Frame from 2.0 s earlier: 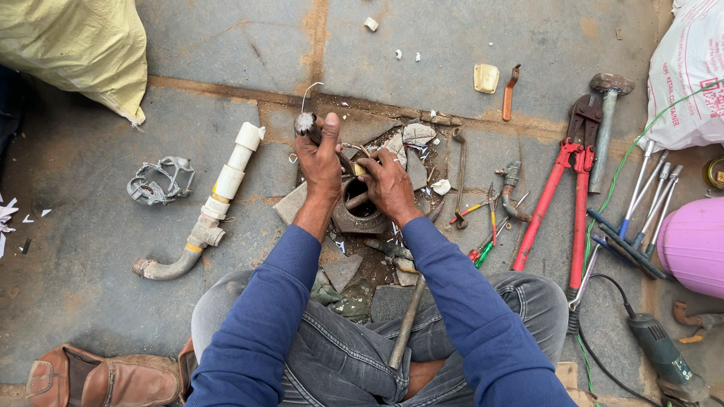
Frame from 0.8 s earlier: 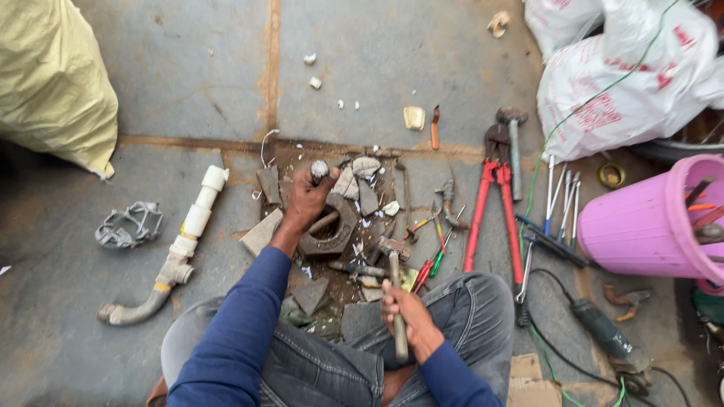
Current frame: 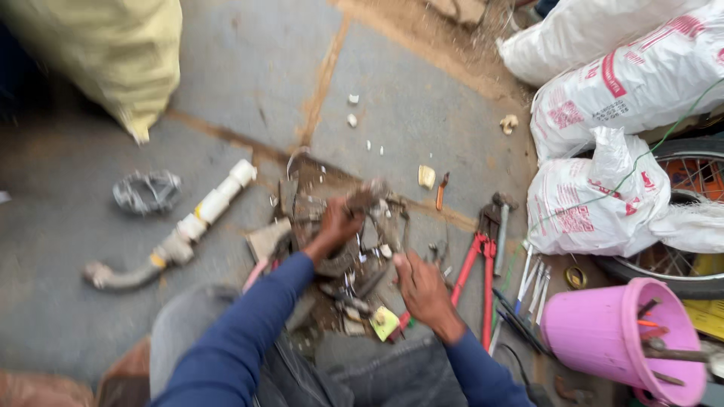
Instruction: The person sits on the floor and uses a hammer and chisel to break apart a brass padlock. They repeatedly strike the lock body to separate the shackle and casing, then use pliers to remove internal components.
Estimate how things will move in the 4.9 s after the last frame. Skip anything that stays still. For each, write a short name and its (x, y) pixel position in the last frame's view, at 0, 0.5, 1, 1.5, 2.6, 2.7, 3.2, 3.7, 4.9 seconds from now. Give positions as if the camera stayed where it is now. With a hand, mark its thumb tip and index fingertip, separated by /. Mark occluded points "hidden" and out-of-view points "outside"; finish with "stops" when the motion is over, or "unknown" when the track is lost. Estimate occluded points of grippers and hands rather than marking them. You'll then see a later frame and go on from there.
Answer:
wooden-handled hammer: (382, 226) (505, 196) (359, 188) (352, 201) (380, 222) (387, 224) (411, 225) (398, 205) (391, 287)
steel chisel: (353, 207) (336, 177) (328, 179) (330, 182) (327, 191) (325, 189) (335, 196) (355, 201) (327, 182)
left hand: (363, 206)/(361, 202) (349, 190)/(339, 198) (348, 190)/(332, 198) (346, 197)/(333, 204) (341, 209)/(329, 210) (340, 209)/(329, 209) (348, 209)/(340, 211) (361, 215)/(355, 212) (342, 199)/(332, 202)
right hand: (401, 256)/(403, 267) (508, 256)/(474, 264) (368, 214)/(364, 232) (358, 222)/(360, 243) (387, 251)/(379, 271) (394, 254)/(384, 274) (419, 266)/(403, 282) (424, 252)/(423, 258) (390, 302)/(379, 317)

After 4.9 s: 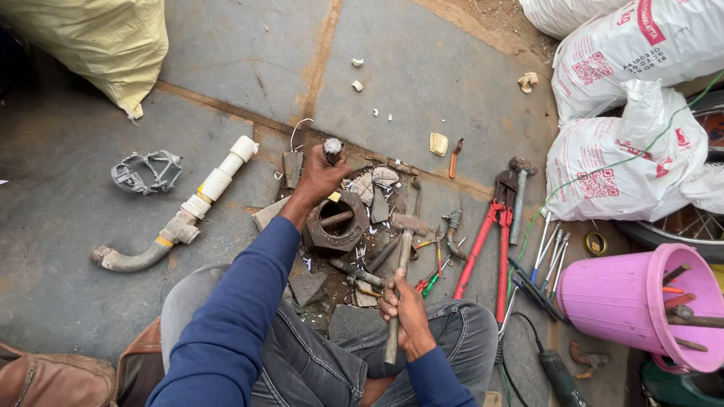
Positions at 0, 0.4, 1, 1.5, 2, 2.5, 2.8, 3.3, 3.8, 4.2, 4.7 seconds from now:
wooden-handled hammer: (404, 258) (398, 257) (378, 161) (607, 234) (429, 237) (390, 265) (380, 247) (378, 257) stops
steel chisel: (333, 150) (334, 152) (359, 165) (372, 172) (355, 168) (325, 143) (323, 136) (319, 128) (324, 129) (331, 134) (333, 135)
small brass padlock: (335, 197) (335, 197) (335, 197) (335, 197) (335, 197) (335, 197) (335, 197) (329, 190) (352, 202) (366, 214) (374, 215)
left hand: (350, 168)/(339, 171) (348, 171)/(339, 173) (362, 181)/(351, 181) (368, 183)/(362, 184) (361, 182)/(365, 180) (338, 162)/(332, 165) (339, 154)/(332, 159) (337, 144)/(324, 150) (342, 147)/(329, 153) (345, 153)/(332, 158) (344, 153)/(332, 160)
right hand: (403, 273)/(392, 288) (397, 277)/(390, 295) (415, 221)/(406, 222) (543, 253)/(523, 237) (420, 270)/(403, 285) (378, 282)/(375, 297) (364, 273)/(380, 262) (337, 193)/(335, 184) (359, 205)/(358, 196) (380, 216)/(375, 205) (385, 215)/(379, 203)

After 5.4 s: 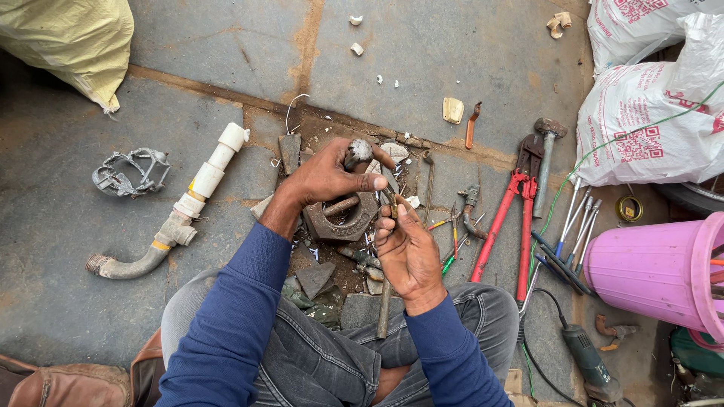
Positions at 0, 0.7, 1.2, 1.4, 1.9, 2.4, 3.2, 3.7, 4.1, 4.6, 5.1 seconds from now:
wooden-handled hammer: (386, 294) (386, 294) (386, 294) (386, 294) (386, 294) (386, 294) (386, 294) (386, 294) (400, 260) (403, 252) (649, 222)
steel chisel: (358, 154) (357, 154) (360, 152) (342, 134) (307, 115) (314, 119) (306, 134) (309, 152) (311, 154) (317, 157) (360, 166)
small brass padlock: (389, 199) (394, 194) (389, 188) (370, 189) (328, 179) (328, 180) (332, 182) stops
left hand: (385, 187)/(387, 167) (384, 178)/(373, 176) (386, 168)/(358, 175) (373, 143)/(345, 160) (343, 112)/(326, 136) (348, 118)/(331, 141) (332, 126)/(327, 147) (334, 139)/(332, 165) (337, 146)/(339, 166) (342, 149)/(337, 170) (378, 163)/(371, 171)
right hand: (406, 210)/(397, 200) (409, 203)/(396, 190) (397, 194)/(393, 186) (374, 189)/(371, 183) (335, 180)/(336, 171) (332, 191)/(331, 173) (333, 191)/(334, 178) (335, 197)/(339, 173) (377, 284)/(401, 270) (386, 255)/(389, 266) (570, 281)/(524, 260)

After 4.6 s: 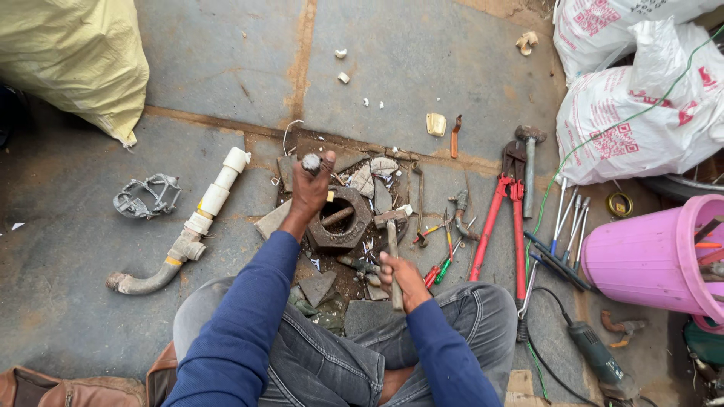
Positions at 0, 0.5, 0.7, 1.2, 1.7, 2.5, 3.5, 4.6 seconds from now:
wooden-handled hammer: (393, 243) (536, 151) (384, 172) (607, 190) (408, 243) (385, 250) stops
steel chisel: (311, 165) (350, 171) (353, 169) (358, 170) (314, 152) (289, 146) stops
small brass padlock: (329, 196) (329, 196) (329, 196) (329, 196) (329, 196) (329, 196) (327, 216) (311, 219)
left hand: (332, 156)/(329, 176) (366, 167)/(361, 175) (359, 173)/(360, 175) (360, 175)/(359, 180) (334, 158)/(330, 169) (318, 147)/(308, 165) stops
right hand: (382, 255)/(386, 266) (521, 232)/(485, 223) (412, 234)/(414, 236) (520, 248)/(480, 243) (403, 266)/(401, 284) (343, 224)/(356, 204) (329, 225)/(332, 207) (311, 227)/(314, 214)

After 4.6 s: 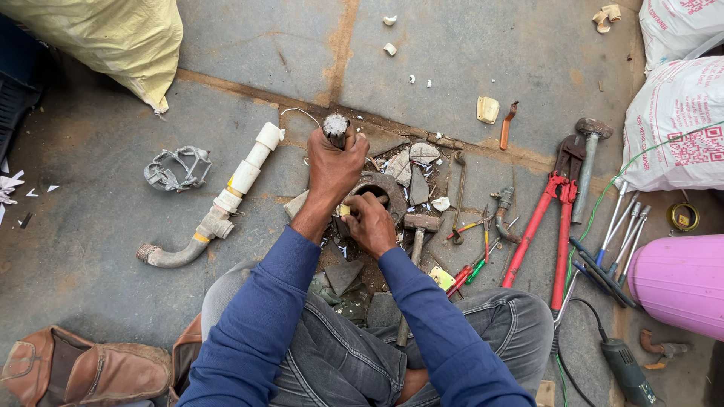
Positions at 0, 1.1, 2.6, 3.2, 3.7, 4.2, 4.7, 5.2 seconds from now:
wooden-handled hammer: (417, 249) (417, 249) (418, 258) (417, 259) (421, 257) (457, 227) (393, 250) (407, 270)
steel chisel: (336, 129) (291, 166) (293, 176) (299, 175) (303, 179) (335, 175) (247, 161) (246, 140)
left hand: (362, 135)/(354, 155) (323, 170)/(312, 171) (325, 174)/(312, 189) (331, 174)/(320, 189) (329, 168)/(329, 182) (356, 178)/(344, 196) (289, 150)/(271, 176) (287, 130)/(272, 150)
right hand: (343, 218)/(348, 204) (353, 229)/(360, 212) (401, 286)/(411, 268) (407, 276)/(426, 264) (408, 274)/(408, 282) (464, 281)/(427, 275) (388, 271)/(384, 277) (396, 269)/(393, 281)

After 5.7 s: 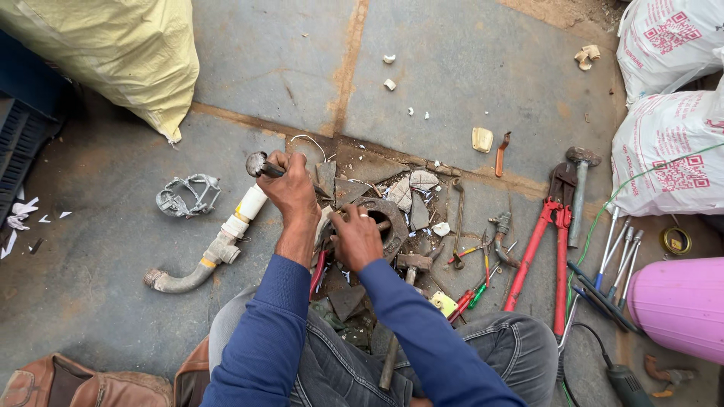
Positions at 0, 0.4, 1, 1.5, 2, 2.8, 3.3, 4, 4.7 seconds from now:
wooden-handled hammer: (409, 278) (409, 278) (409, 278) (409, 278) (409, 278) (409, 278) (412, 311) (683, 312) (710, 355)
steel chisel: (264, 166) (267, 164) (269, 165) (272, 164) (328, 191) (336, 225) (338, 234) (373, 236) (390, 239)
small brass padlock: hidden (363, 217) (375, 253) (358, 245) (359, 246) (368, 256) (368, 261) hidden hidden
left hand: (298, 157)/(285, 176) (303, 155)/(289, 174) (306, 159)/(292, 176) (307, 160)/(295, 176) (355, 197)/(346, 209) (362, 225)/(353, 237) (364, 233)/(352, 246) (388, 233)/(384, 242) (394, 238)/(398, 237)
right hand: (334, 239)/(334, 219) (367, 234)/(369, 231) (369, 270)/(387, 258) (363, 253)/(369, 245) (355, 253)/(365, 251) (366, 265)/(367, 256) (400, 317)/(417, 309) (627, 399)/(571, 356) outside/(573, 383)

